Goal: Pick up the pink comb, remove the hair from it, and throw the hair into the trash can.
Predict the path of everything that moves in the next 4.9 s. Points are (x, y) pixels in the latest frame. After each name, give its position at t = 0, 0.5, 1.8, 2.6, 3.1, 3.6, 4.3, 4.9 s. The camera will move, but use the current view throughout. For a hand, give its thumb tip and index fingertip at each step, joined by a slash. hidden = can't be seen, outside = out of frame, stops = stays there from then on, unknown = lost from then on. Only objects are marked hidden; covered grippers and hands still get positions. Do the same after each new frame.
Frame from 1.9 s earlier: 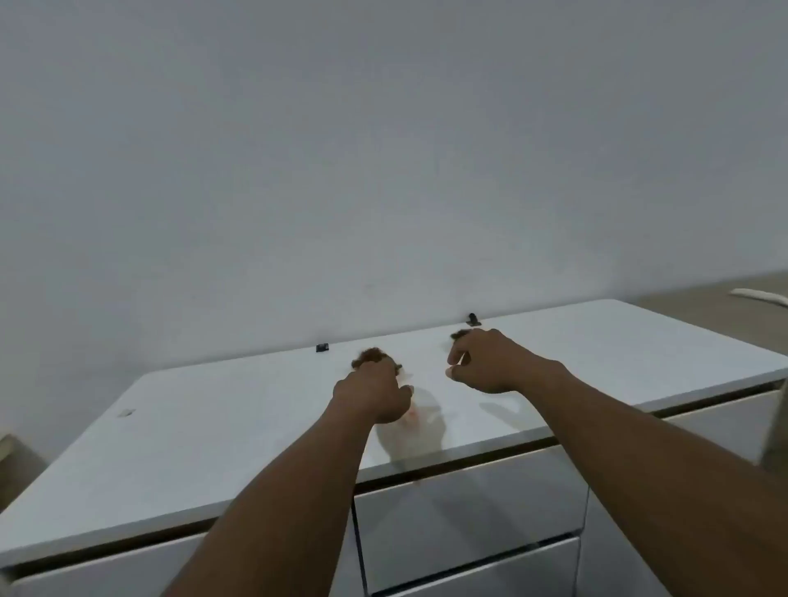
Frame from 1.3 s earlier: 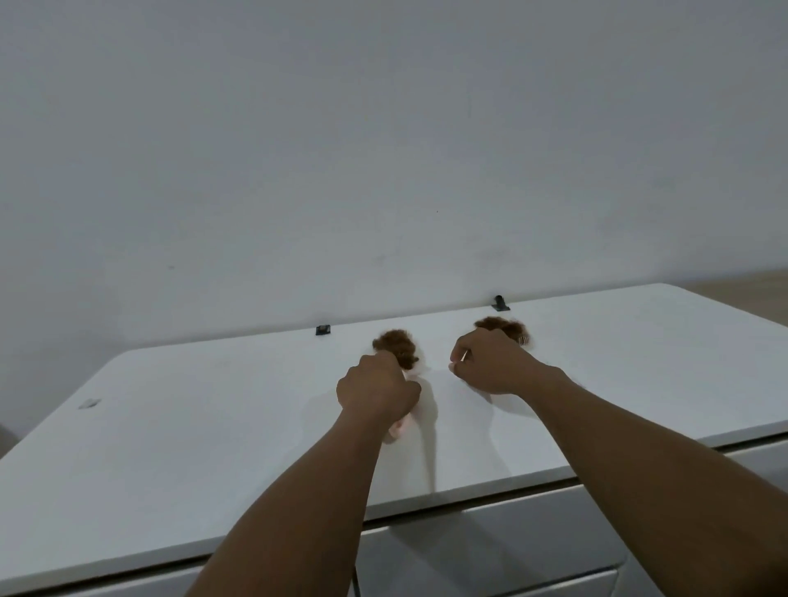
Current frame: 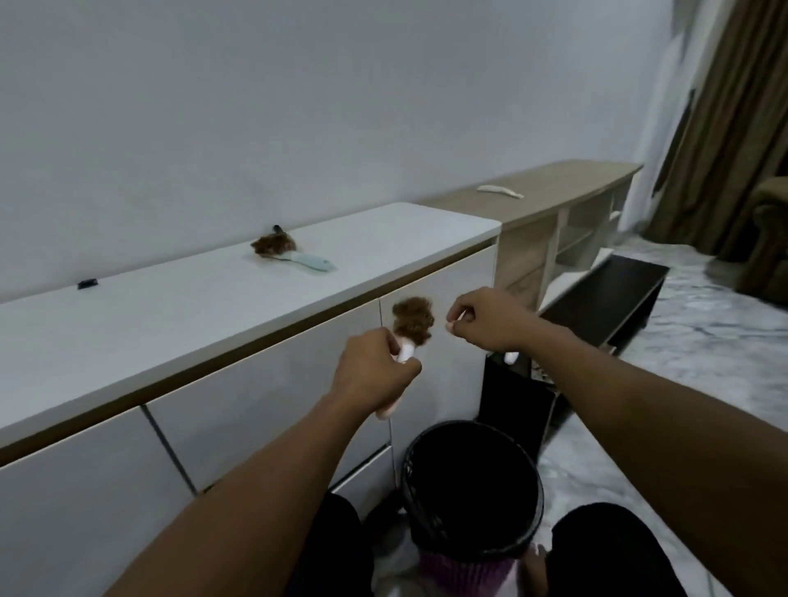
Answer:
pink hairbrush: (404, 353) (428, 415) (455, 471) (451, 473) (452, 470) stops
clump of brown hair: (412, 319) (435, 380) (460, 432) (462, 430) (462, 429) (461, 431) (466, 433) (473, 437)
left hand: (418, 360)/(401, 351) (437, 418)/(429, 415) (462, 459)/(464, 468) (458, 460)/(458, 473) (460, 459)/(458, 470) (459, 459)/(455, 471) stops
right hand: (447, 324)/(448, 324) (461, 398)/(460, 400) (471, 444)/(472, 445) (470, 442)/(476, 446) (470, 445)/(472, 443) (465, 444)/(468, 446) (474, 446)/(471, 445) (478, 439)/(478, 441)

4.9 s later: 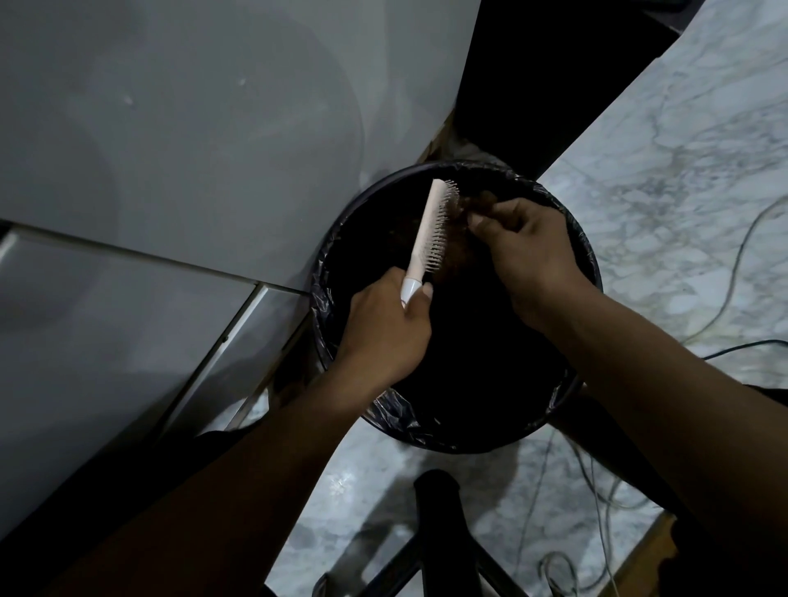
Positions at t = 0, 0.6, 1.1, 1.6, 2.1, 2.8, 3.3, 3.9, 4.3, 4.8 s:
pink hairbrush: (412, 281) (418, 285) (393, 272) (420, 277) (409, 270) (427, 272) (399, 266) (419, 273) (415, 278) (418, 272)
clump of brown hair: (463, 228) (467, 227) (473, 249) hidden hidden hidden hidden hidden hidden hidden
left hand: (428, 282)/(418, 302) (433, 282)/(419, 311) (408, 266)/(395, 293) (434, 279)/(418, 297) (423, 273)/(408, 292) (441, 278)/(424, 300) (416, 266)/(403, 292) (433, 276)/(409, 299) (428, 278)/(413, 299) (435, 273)/(417, 294)
right hand: (471, 219)/(469, 219) (453, 235)/(457, 228) (459, 270)/(461, 264) (461, 241)/(443, 226) (461, 221)/(464, 247) (478, 208)/(453, 218) (462, 225)/(484, 252) (478, 191)/(460, 218) (477, 203)/(486, 247) (511, 176)/(467, 195)

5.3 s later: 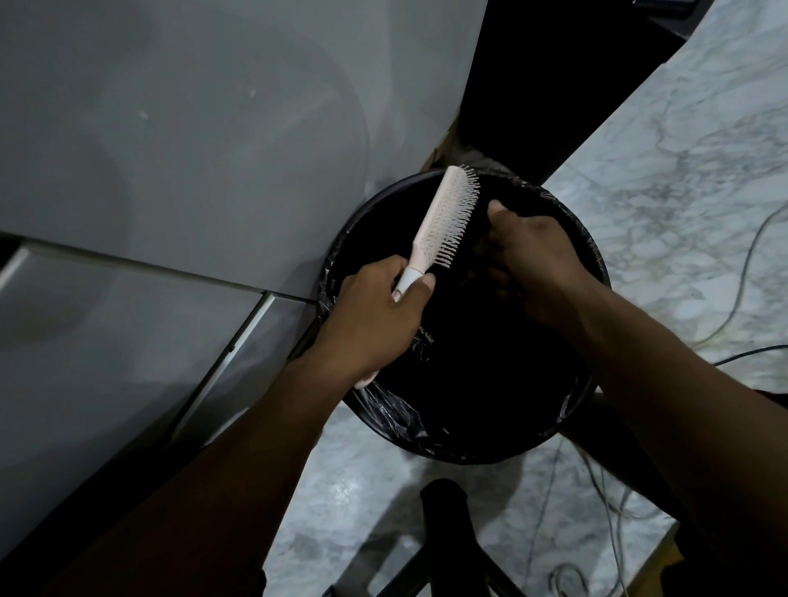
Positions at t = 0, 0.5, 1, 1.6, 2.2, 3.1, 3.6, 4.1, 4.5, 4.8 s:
pink hairbrush: (414, 271) (419, 270) (434, 285) (420, 261) (434, 265) (426, 254) (404, 247) (395, 248) (409, 258) (395, 258)
left hand: (429, 271)/(416, 290) (434, 271)/(422, 289) (448, 291)/(441, 304) (435, 267)/(431, 288) (443, 274)/(445, 295) (438, 262)/(446, 283) (417, 252)/(419, 273) (410, 248)/(405, 271) (424, 257)/(417, 277) (410, 256)/(400, 283)
right hand: (492, 201)/(501, 240) (488, 208)/(462, 212) (521, 163)/(479, 217) (505, 198)/(489, 229) (553, 152)/(496, 237) (442, 258)/(433, 268) (486, 234)/(498, 247) (462, 242)/(455, 250) (443, 223)/(445, 240) (472, 194)/(483, 242)

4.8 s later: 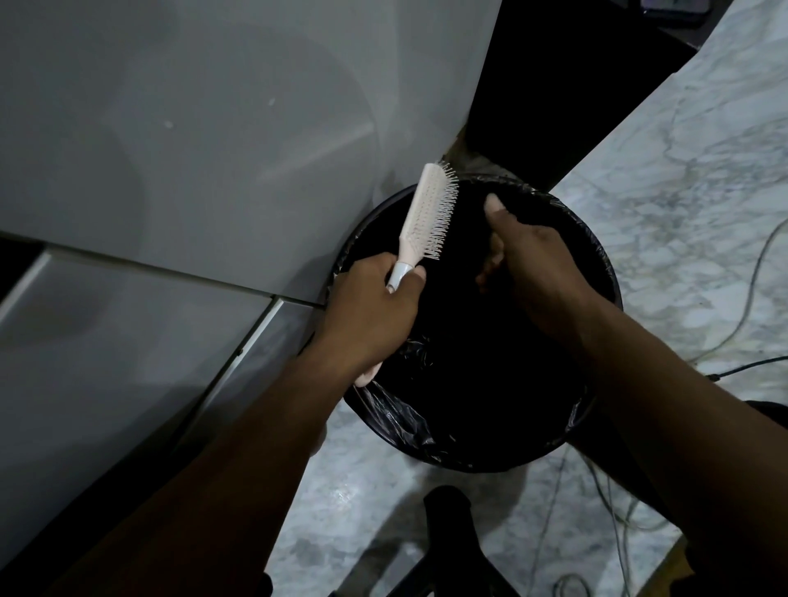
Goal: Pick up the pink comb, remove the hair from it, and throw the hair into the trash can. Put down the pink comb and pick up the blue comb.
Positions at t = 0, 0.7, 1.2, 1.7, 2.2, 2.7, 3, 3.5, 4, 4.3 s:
pink hairbrush: (404, 265) (428, 284) (424, 286) (425, 292) (401, 303) hidden hidden hidden hidden hidden
left hand: (419, 263)/(409, 289) (441, 285)/(431, 308) (424, 312)/(432, 309) (427, 313)/(432, 316) (415, 311)/(403, 334) unknown
right hand: (483, 201)/(493, 250) (459, 220)/(474, 207) (459, 220)/(475, 217) (474, 224)/(474, 256) (487, 292)/(478, 277) unknown

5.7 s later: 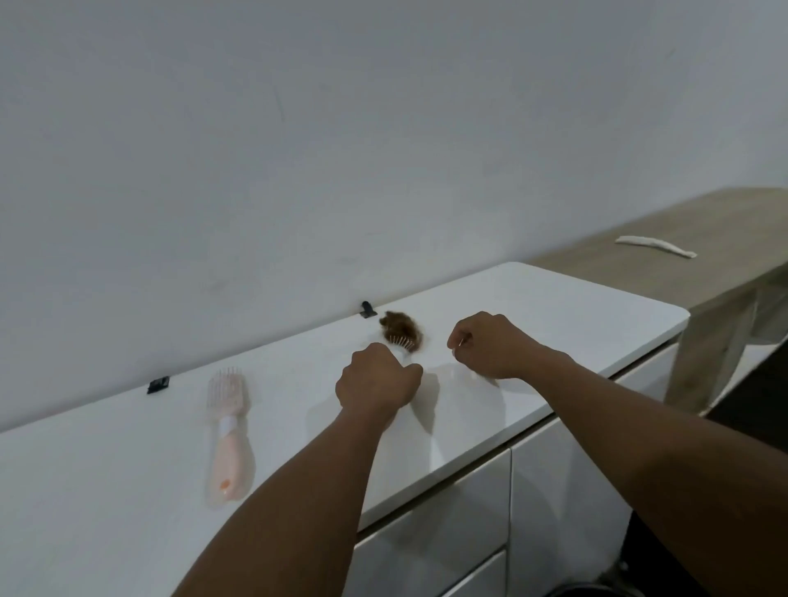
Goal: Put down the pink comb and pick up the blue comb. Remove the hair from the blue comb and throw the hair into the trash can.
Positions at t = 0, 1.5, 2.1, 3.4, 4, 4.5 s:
light blue hairbrush: (399, 354) outside outside outside stops
clump of brown hair: (400, 329) outside outside outside stops
left hand: (409, 367)/(389, 369) outside outside outside outside outside
right hand: (460, 347)/(453, 351) outside outside outside outside outside

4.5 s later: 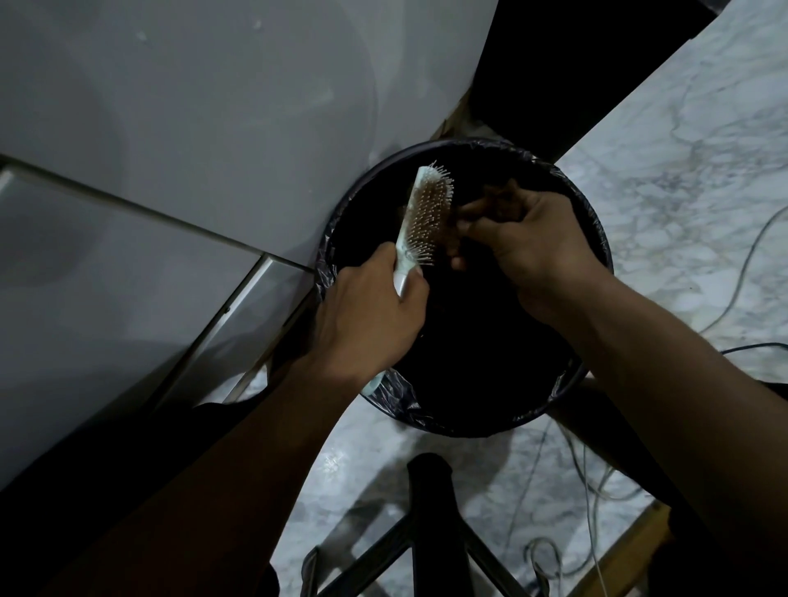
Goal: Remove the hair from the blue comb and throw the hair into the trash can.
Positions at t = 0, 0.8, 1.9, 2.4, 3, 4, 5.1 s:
clump of brown hair: (435, 217) (443, 221) (448, 222) (446, 219) (453, 213) (453, 219) (454, 224)
left hand: (417, 262)/(407, 280) (425, 271)/(409, 272) (429, 273)/(413, 280) (430, 267)/(410, 285) (432, 276)/(413, 286) (424, 261)/(400, 286) (410, 255)/(394, 283)
right hand: (462, 227)/(464, 224) (435, 248)/(442, 265) (438, 227)/(431, 251) (451, 214)/(452, 237) (432, 225)/(456, 214) (460, 212)/(455, 208) (463, 217)/(454, 212)

